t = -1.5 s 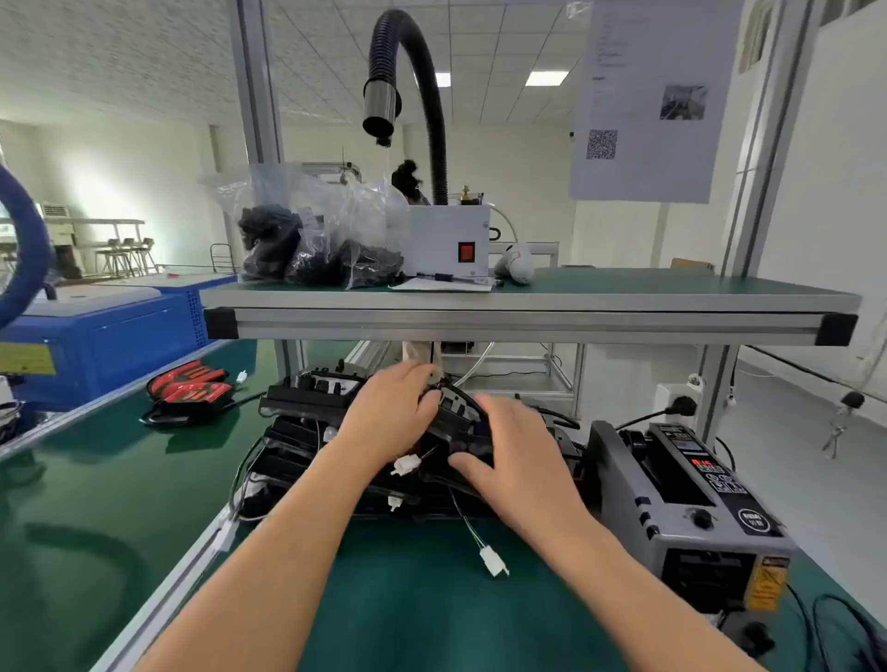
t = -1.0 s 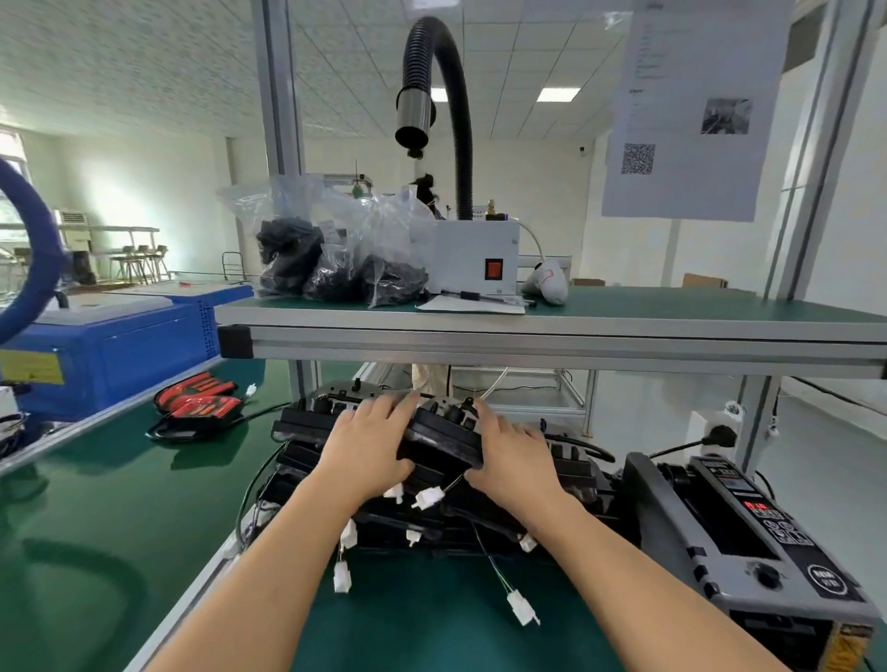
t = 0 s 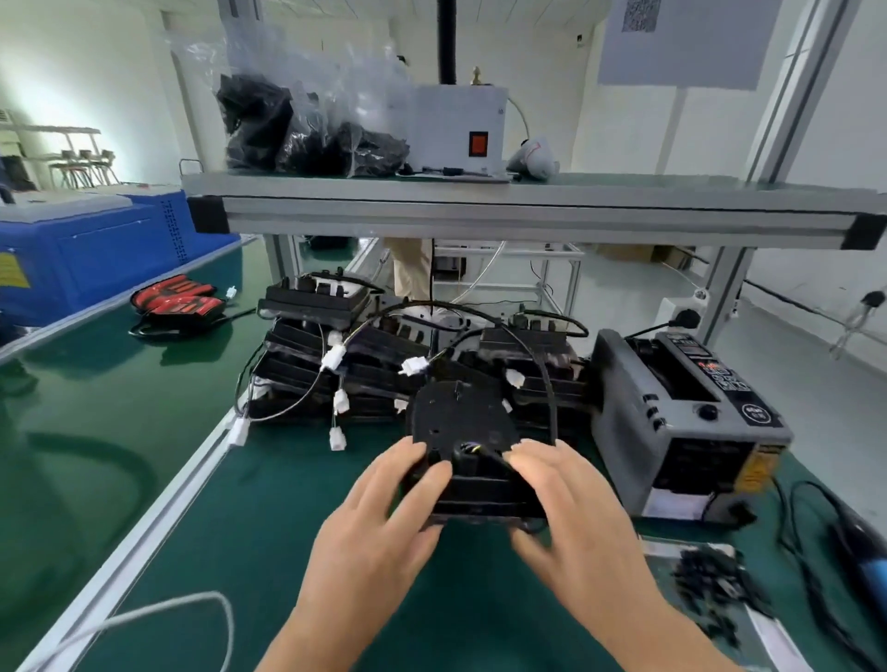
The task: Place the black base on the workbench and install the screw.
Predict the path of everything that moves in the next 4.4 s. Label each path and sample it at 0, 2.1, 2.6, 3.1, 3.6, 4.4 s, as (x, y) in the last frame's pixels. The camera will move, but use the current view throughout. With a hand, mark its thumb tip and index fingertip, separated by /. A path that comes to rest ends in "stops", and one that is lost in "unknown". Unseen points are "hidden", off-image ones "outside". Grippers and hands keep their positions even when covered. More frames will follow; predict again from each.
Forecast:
black plastic base with cable: (468, 450) (470, 636) stops

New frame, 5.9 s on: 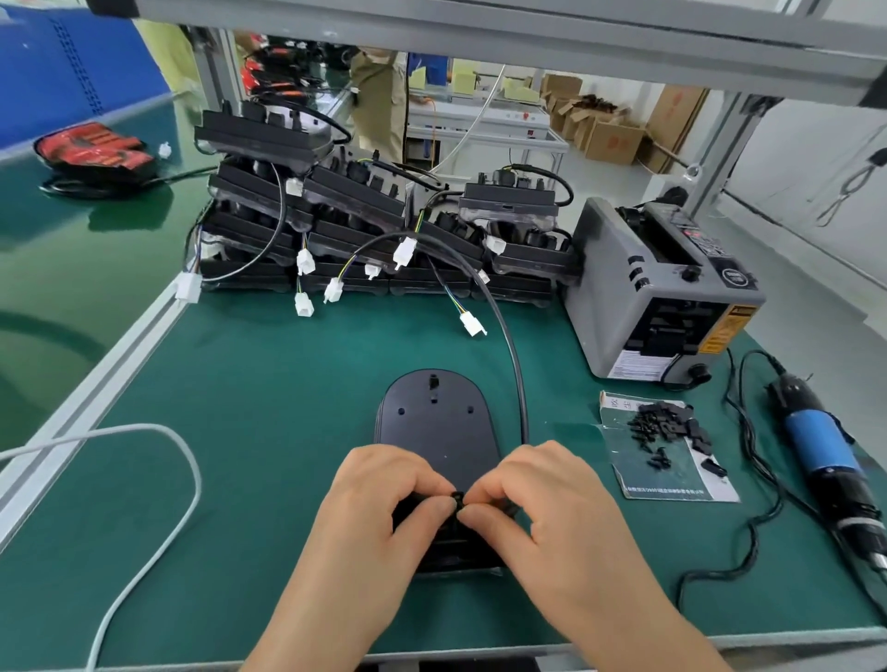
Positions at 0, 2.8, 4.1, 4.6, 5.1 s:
left hand: (448, 504)/(460, 513) (460, 520)/(454, 471) (464, 527)/(457, 521) (477, 509)/(463, 495) (471, 524)/(461, 514)
right hand: (455, 511)/(466, 518) (455, 490)/(466, 503) (454, 493)/(469, 507) (459, 489)/(471, 503) (475, 503)/(492, 514)

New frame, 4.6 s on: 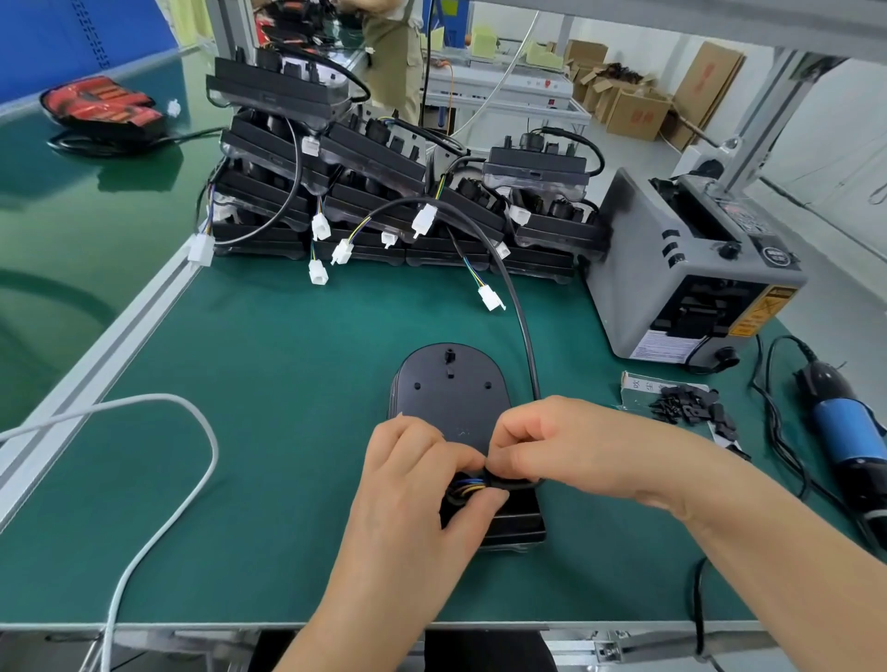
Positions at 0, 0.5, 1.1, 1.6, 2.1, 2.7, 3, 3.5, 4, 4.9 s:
blue and black electric screwdriver: (850, 441) (850, 441) (850, 441) (850, 441) (850, 441) (850, 441) (850, 441) (850, 441) (864, 458) (866, 369)
left hand: (500, 486)/(483, 471) (491, 500)/(482, 490) (492, 503)/(485, 494) (491, 501)/(483, 490) (492, 501)/(483, 490) (474, 497)/(486, 498) (477, 495)/(491, 494) (499, 504)/(511, 499) (498, 503)/(509, 496) (480, 496)/(490, 496)
right hand: (479, 465)/(492, 479) (495, 479)/(513, 492) (487, 478)/(506, 483) (495, 482)/(506, 480) (487, 483)/(503, 479) (485, 485)/(499, 475) (484, 475)/(502, 476) (628, 391)/(637, 408) (808, 413)/(847, 403) (878, 309)/(785, 320)

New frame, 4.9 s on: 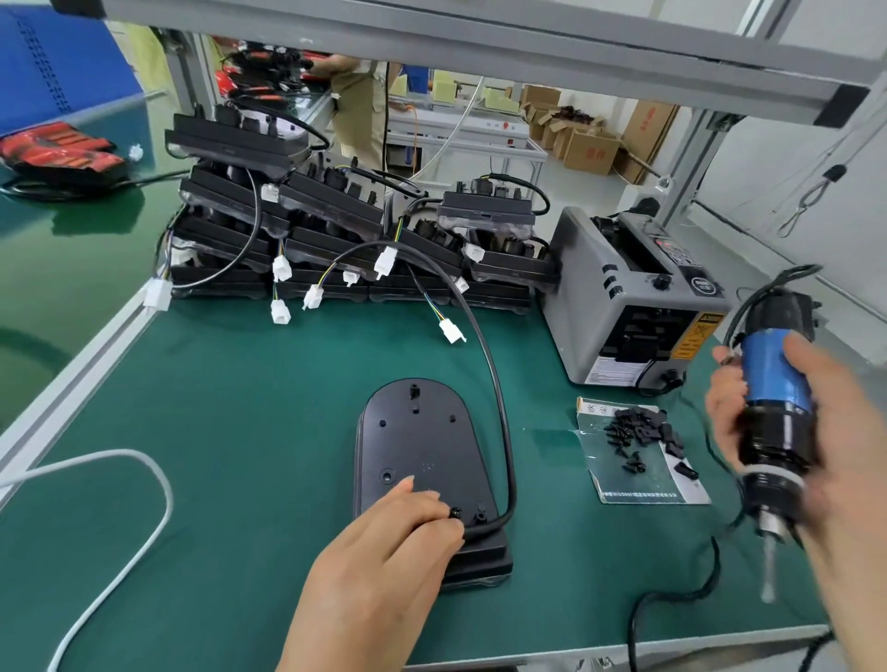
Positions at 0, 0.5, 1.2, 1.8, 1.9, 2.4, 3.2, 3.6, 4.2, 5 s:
blue and black electric screwdriver: (776, 388) (573, 318) (549, 321) (550, 317) (550, 316) (550, 312) (776, 424) (729, 432) (717, 437) (728, 440)
right hand: (778, 334)/(710, 345) (566, 269)/(549, 269) (542, 279)/(520, 255) unknown

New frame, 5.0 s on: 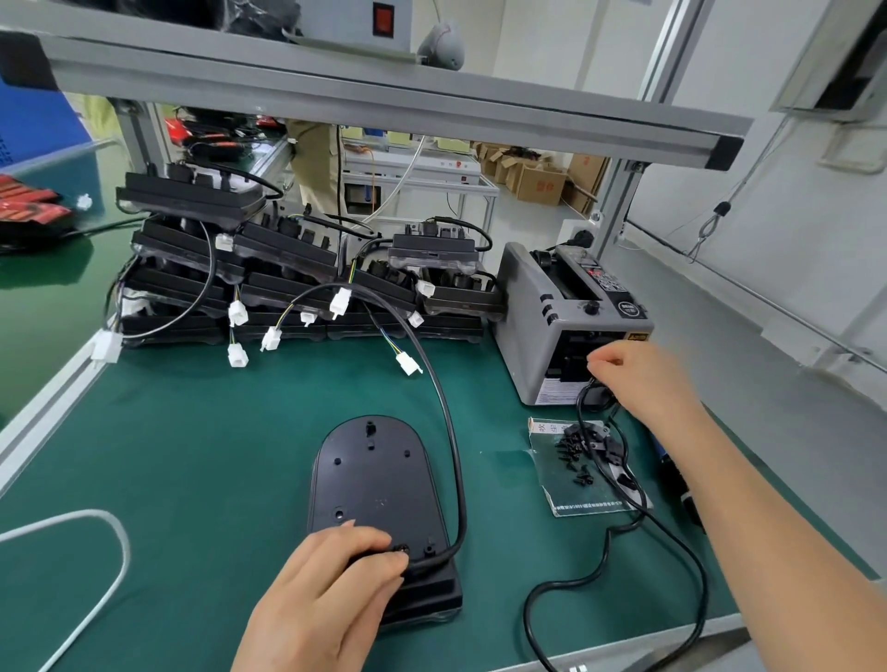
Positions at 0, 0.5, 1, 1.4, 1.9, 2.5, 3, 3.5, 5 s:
small piece of black tape: hidden hidden hidden (564, 365) (379, 513) (334, 515) stops
left hand: (396, 571)/(407, 559) (395, 571)/(406, 561) (387, 568)/(399, 568) (380, 567)/(391, 547) (335, 539)/(340, 494) (328, 543)/(316, 474) (327, 541)/(319, 475) (327, 540)/(319, 475) (312, 550)/(340, 510)
right hand: (596, 362)/(589, 364) (591, 353)/(590, 364) (588, 350)/(601, 362) (568, 358)/(566, 370) (383, 509)/(394, 515) (334, 510)/(344, 511) (332, 511)/(345, 509) (331, 512)/(344, 511) (340, 505)/(345, 505)

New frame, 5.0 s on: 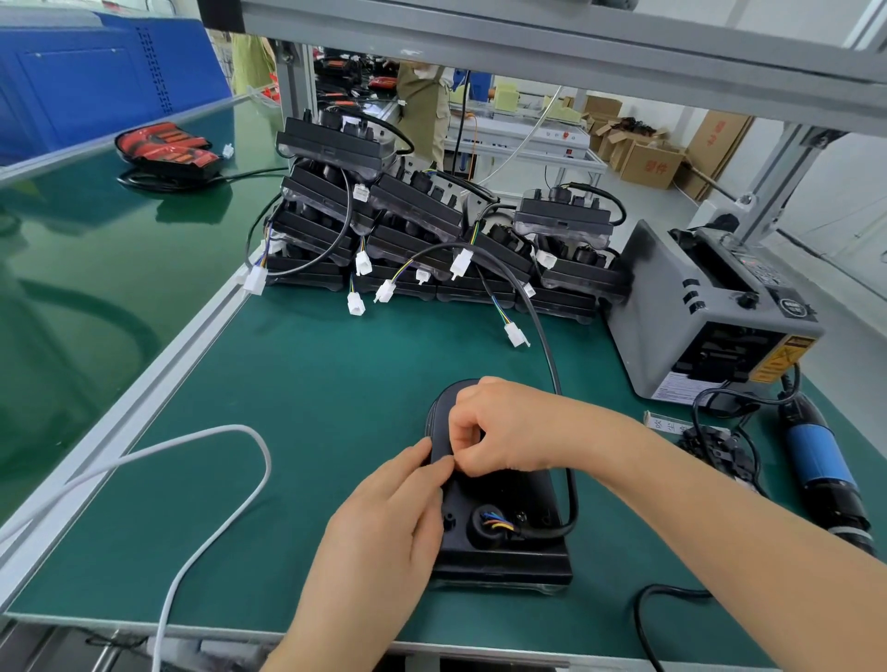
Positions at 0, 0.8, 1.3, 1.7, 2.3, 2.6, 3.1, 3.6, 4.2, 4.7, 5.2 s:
black plastic base with cable: (493, 489) (493, 489) (493, 489) (493, 489) (493, 489) (486, 498) (489, 499) (490, 494) (502, 458) (418, 394) (38, 370)
small piece of black tape: (456, 466) (471, 495) (471, 495) (471, 495) (471, 495) (471, 495) (471, 495) (471, 495) (471, 495) (471, 495) hidden
left hand: (430, 495)/(460, 463) (387, 528)/(436, 468) (365, 557)/(442, 474) (418, 474)/(463, 418) (448, 426)/(423, 388) (390, 362)/(359, 294) (347, 328)/(345, 296) (383, 368)/(395, 389) (445, 462)/(486, 429) (388, 416)/(416, 422) (26, 406)/(62, 396)
right hand: (455, 459)/(465, 460) (490, 431)/(471, 443) (528, 475)/(477, 461) (543, 454)/(534, 408) (511, 444)/(519, 377) (490, 474)/(531, 376) (494, 477)/(525, 396) (501, 464)/(543, 388) (511, 425)/(546, 371) (421, 350)/(416, 316) (208, 383)/(206, 313)

